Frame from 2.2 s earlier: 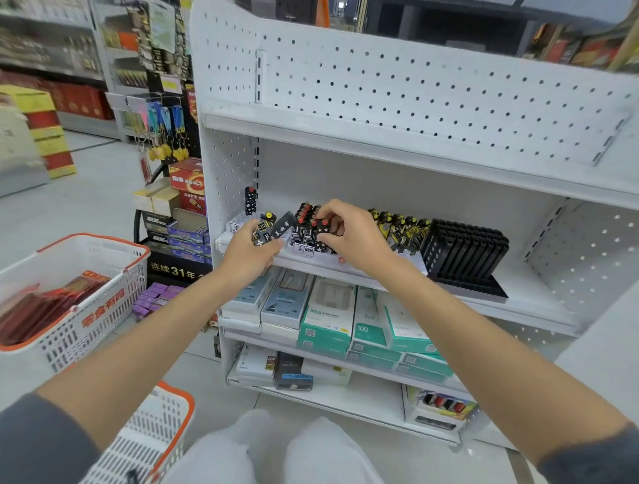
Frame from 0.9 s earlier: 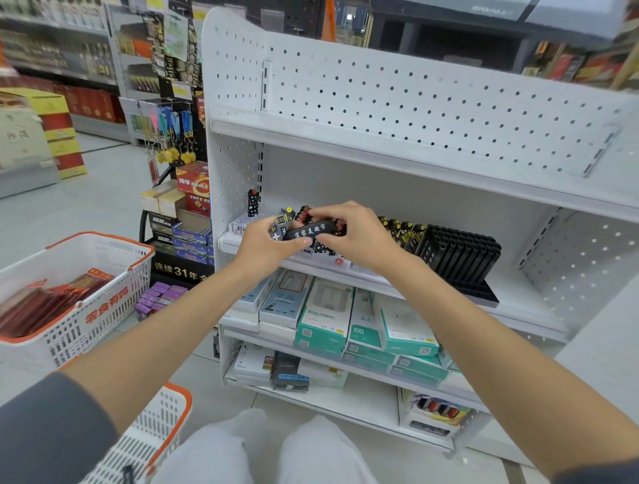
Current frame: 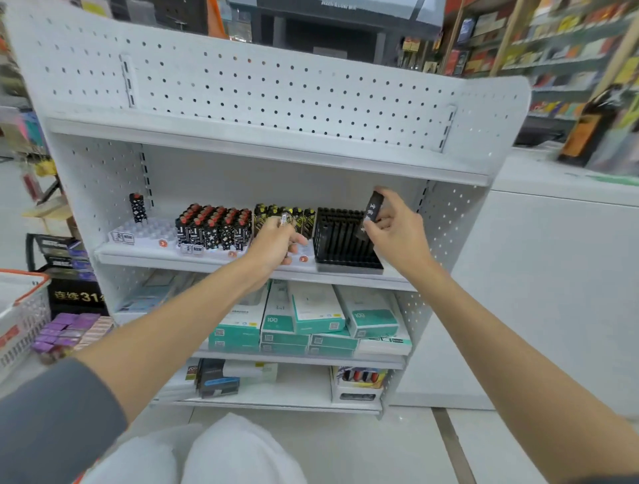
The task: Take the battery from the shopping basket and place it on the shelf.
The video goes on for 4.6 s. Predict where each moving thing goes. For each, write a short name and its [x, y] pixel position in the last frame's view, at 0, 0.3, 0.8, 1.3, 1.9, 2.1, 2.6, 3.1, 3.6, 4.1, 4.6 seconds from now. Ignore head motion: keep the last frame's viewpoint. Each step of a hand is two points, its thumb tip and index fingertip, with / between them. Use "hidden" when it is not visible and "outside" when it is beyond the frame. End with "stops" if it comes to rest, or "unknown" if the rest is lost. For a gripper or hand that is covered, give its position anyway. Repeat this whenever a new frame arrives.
slim dark grey lighter: [370, 214] [355, 234] [333, 238] hidden hidden hidden hidden hidden hidden hidden hidden
yellow and black lighter: [286, 220] [296, 228] [296, 235] [300, 231] [298, 214] [303, 215] [301, 222] [298, 222] [294, 224] hidden hidden
left hand: [288, 232]/[296, 227] [302, 243]/[299, 228] [293, 248]/[293, 235] [299, 244]/[295, 230] [252, 251]/[254, 244] [254, 255]/[256, 247] [250, 255]/[254, 249] [249, 254]/[254, 249] [247, 252]/[249, 248] [79, 371]/[67, 371] outside
right hand: [367, 219]/[374, 187] [351, 237]/[358, 206] [330, 244]/[330, 217] [306, 229]/[301, 206] [296, 205]/[293, 195] [302, 205]/[299, 197] [296, 211]/[301, 207] [295, 215]/[303, 208] [295, 215]/[288, 203] [127, 351]/[128, 343] outside

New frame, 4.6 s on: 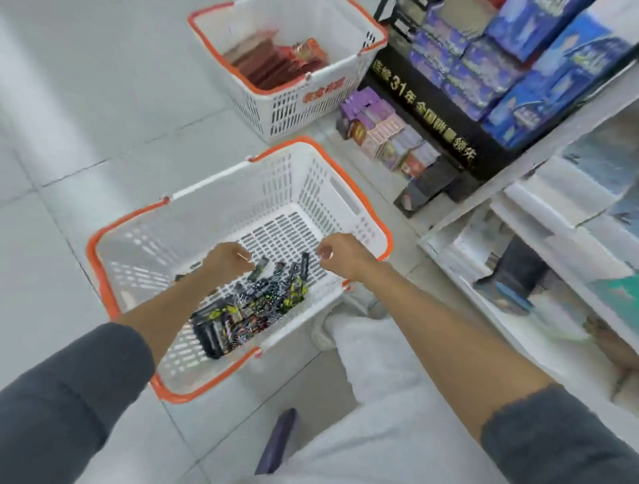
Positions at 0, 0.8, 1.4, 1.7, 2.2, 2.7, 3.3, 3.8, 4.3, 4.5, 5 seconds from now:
bunch of patterned lighters: hidden [264, 288] [259, 285] [250, 250] [312, 143] outside outside outside outside outside outside
yellow and black lighter: hidden hidden hidden hidden [338, 207] outside hidden outside outside outside hidden
left hand: [250, 272]/[252, 269] [272, 299]/[245, 275] [262, 297]/[250, 286] [268, 259]/[260, 263] [350, 158]/[323, 157] outside outside outside outside outside outside
right hand: [325, 262]/[319, 259] [315, 251]/[308, 250] [315, 250]/[308, 249] [311, 232]/[304, 231] [340, 207]/[347, 188] outside unknown

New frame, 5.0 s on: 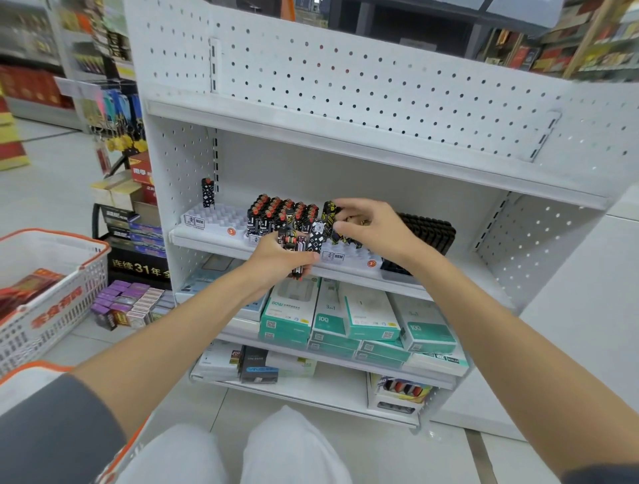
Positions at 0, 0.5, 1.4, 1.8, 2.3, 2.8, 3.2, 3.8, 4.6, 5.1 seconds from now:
bunch of patterned lighters: [298, 242] [249, 234] [226, 241] [237, 248] [238, 245] [244, 224] [252, 213] [242, 232] [228, 234] [230, 222]
black and white spotted lighter: [316, 237] [313, 215] [298, 223] [301, 229] [301, 231] hidden hidden hidden hidden hidden
black and white striped lighter: hidden hidden hidden [246, 251] [256, 252] [290, 220] [305, 234] [310, 231] [305, 234] hidden
yellow and black lighter: hidden [239, 211] [228, 221] [238, 230] [241, 226] [257, 212] [265, 199] [265, 212] [265, 227] [287, 213]
left hand: [317, 260]/[306, 251] [272, 236]/[268, 242] [253, 242]/[248, 247] [260, 259]/[258, 256] [262, 252]/[263, 249] [275, 241]/[279, 231] [284, 224]/[286, 218] [268, 238]/[264, 232] [257, 244]/[255, 235] [260, 219]/[264, 227]
right hand: [336, 227]/[331, 204] [323, 210]/[318, 207] [291, 217]/[298, 219] [288, 220]/[294, 217] [304, 216]/[290, 205] [303, 212]/[295, 203] [318, 240]/[293, 200] [314, 233]/[309, 213] [310, 217]/[290, 194] [291, 226]/[276, 194]

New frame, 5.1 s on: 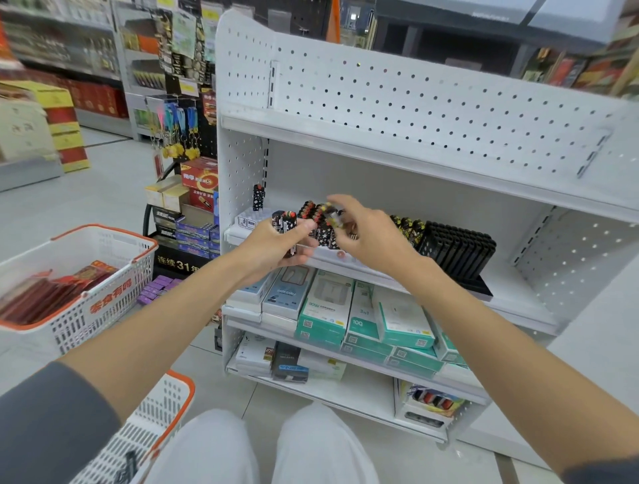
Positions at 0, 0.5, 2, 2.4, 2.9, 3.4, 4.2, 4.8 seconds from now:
bunch of patterned lighters: [286, 225] [325, 242] hidden hidden hidden hidden hidden hidden
yellow and black lighter: [335, 219] [380, 228] hidden hidden hidden hidden hidden hidden
black dotted lighter with red top: hidden hidden [343, 216] [281, 201] [267, 195] [264, 200] stops
black and white lighter with red top: hidden hidden [287, 221] [256, 217] [242, 221] [244, 220] [274, 206] [280, 199]
left hand: [312, 223]/[314, 230] [334, 247]/[331, 245] [306, 222]/[310, 225] [257, 220]/[256, 216] [249, 222]/[245, 216] [248, 221]/[248, 214] [270, 212]/[260, 193] [259, 228]/[257, 209]
right hand: [338, 231]/[326, 201] [381, 227]/[378, 211] [339, 214]/[338, 199] [278, 193]/[286, 188] [265, 188]/[273, 186] [268, 192]/[265, 184] [281, 206]/[269, 187] [282, 195]/[275, 182]

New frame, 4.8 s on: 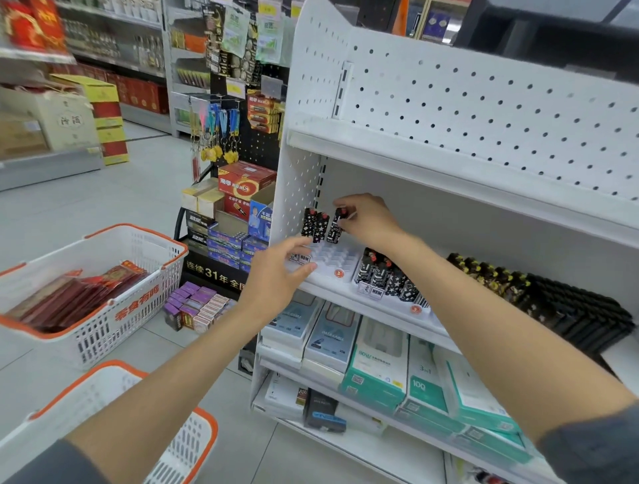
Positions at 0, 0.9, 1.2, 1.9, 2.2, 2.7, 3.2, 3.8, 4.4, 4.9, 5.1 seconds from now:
bunch of yellow and black patterned lighters: hidden hidden hidden hidden outside outside outside outside [50, 462] [243, 335] [278, 310]
black patterned lighter with red top: hidden hidden hidden hidden hidden hidden hidden hidden [111, 384] [299, 304] [357, 274]
left hand: [314, 264]/[312, 239] [314, 265]/[312, 244] [301, 258]/[295, 250] outside outside outside outside outside [118, 401]/[122, 396] [282, 294]/[285, 287] [309, 272]/[298, 275]
right hand: [341, 221]/[333, 205] [335, 232]/[330, 202] [351, 231]/[340, 218] [149, 482]/[144, 476] outside [166, 460]/[159, 461] [165, 463]/[158, 464] [162, 457]/[154, 461] [122, 383]/[120, 365] [301, 311]/[283, 268] [352, 270]/[350, 242]

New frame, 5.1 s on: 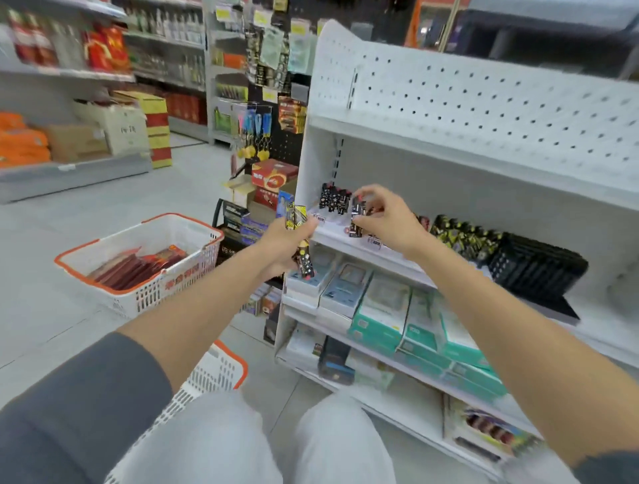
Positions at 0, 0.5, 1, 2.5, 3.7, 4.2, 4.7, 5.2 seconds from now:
bunch of yellow and black patterned lighters: [300, 237] [312, 214] [303, 215] [334, 215] [401, 251] [400, 246] [378, 233] [325, 213]
black patterned lighter with red top: [356, 218] [357, 196] [352, 201] [356, 205] [356, 205] [356, 205] [356, 205] hidden
yellow and black lighter: hidden [319, 208] [315, 215] [405, 207] [451, 237] [452, 239] hidden hidden
black and white patterned lighter: hidden hidden hidden hidden hidden [402, 252] [422, 226] [362, 198]
left hand: [322, 217]/[315, 226] [322, 206]/[323, 211] [322, 210]/[320, 212] [343, 239]/[345, 217] [421, 257]/[408, 247] [414, 250]/[411, 242] [398, 233]/[401, 236] [338, 201]/[338, 215]
right hand: [355, 219]/[353, 198] [362, 195]/[364, 186] [358, 198]/[355, 192] [416, 201]/[406, 194] [458, 227]/[449, 221] [468, 223]/[453, 212] [441, 216]/[433, 208] [375, 190]/[371, 183]

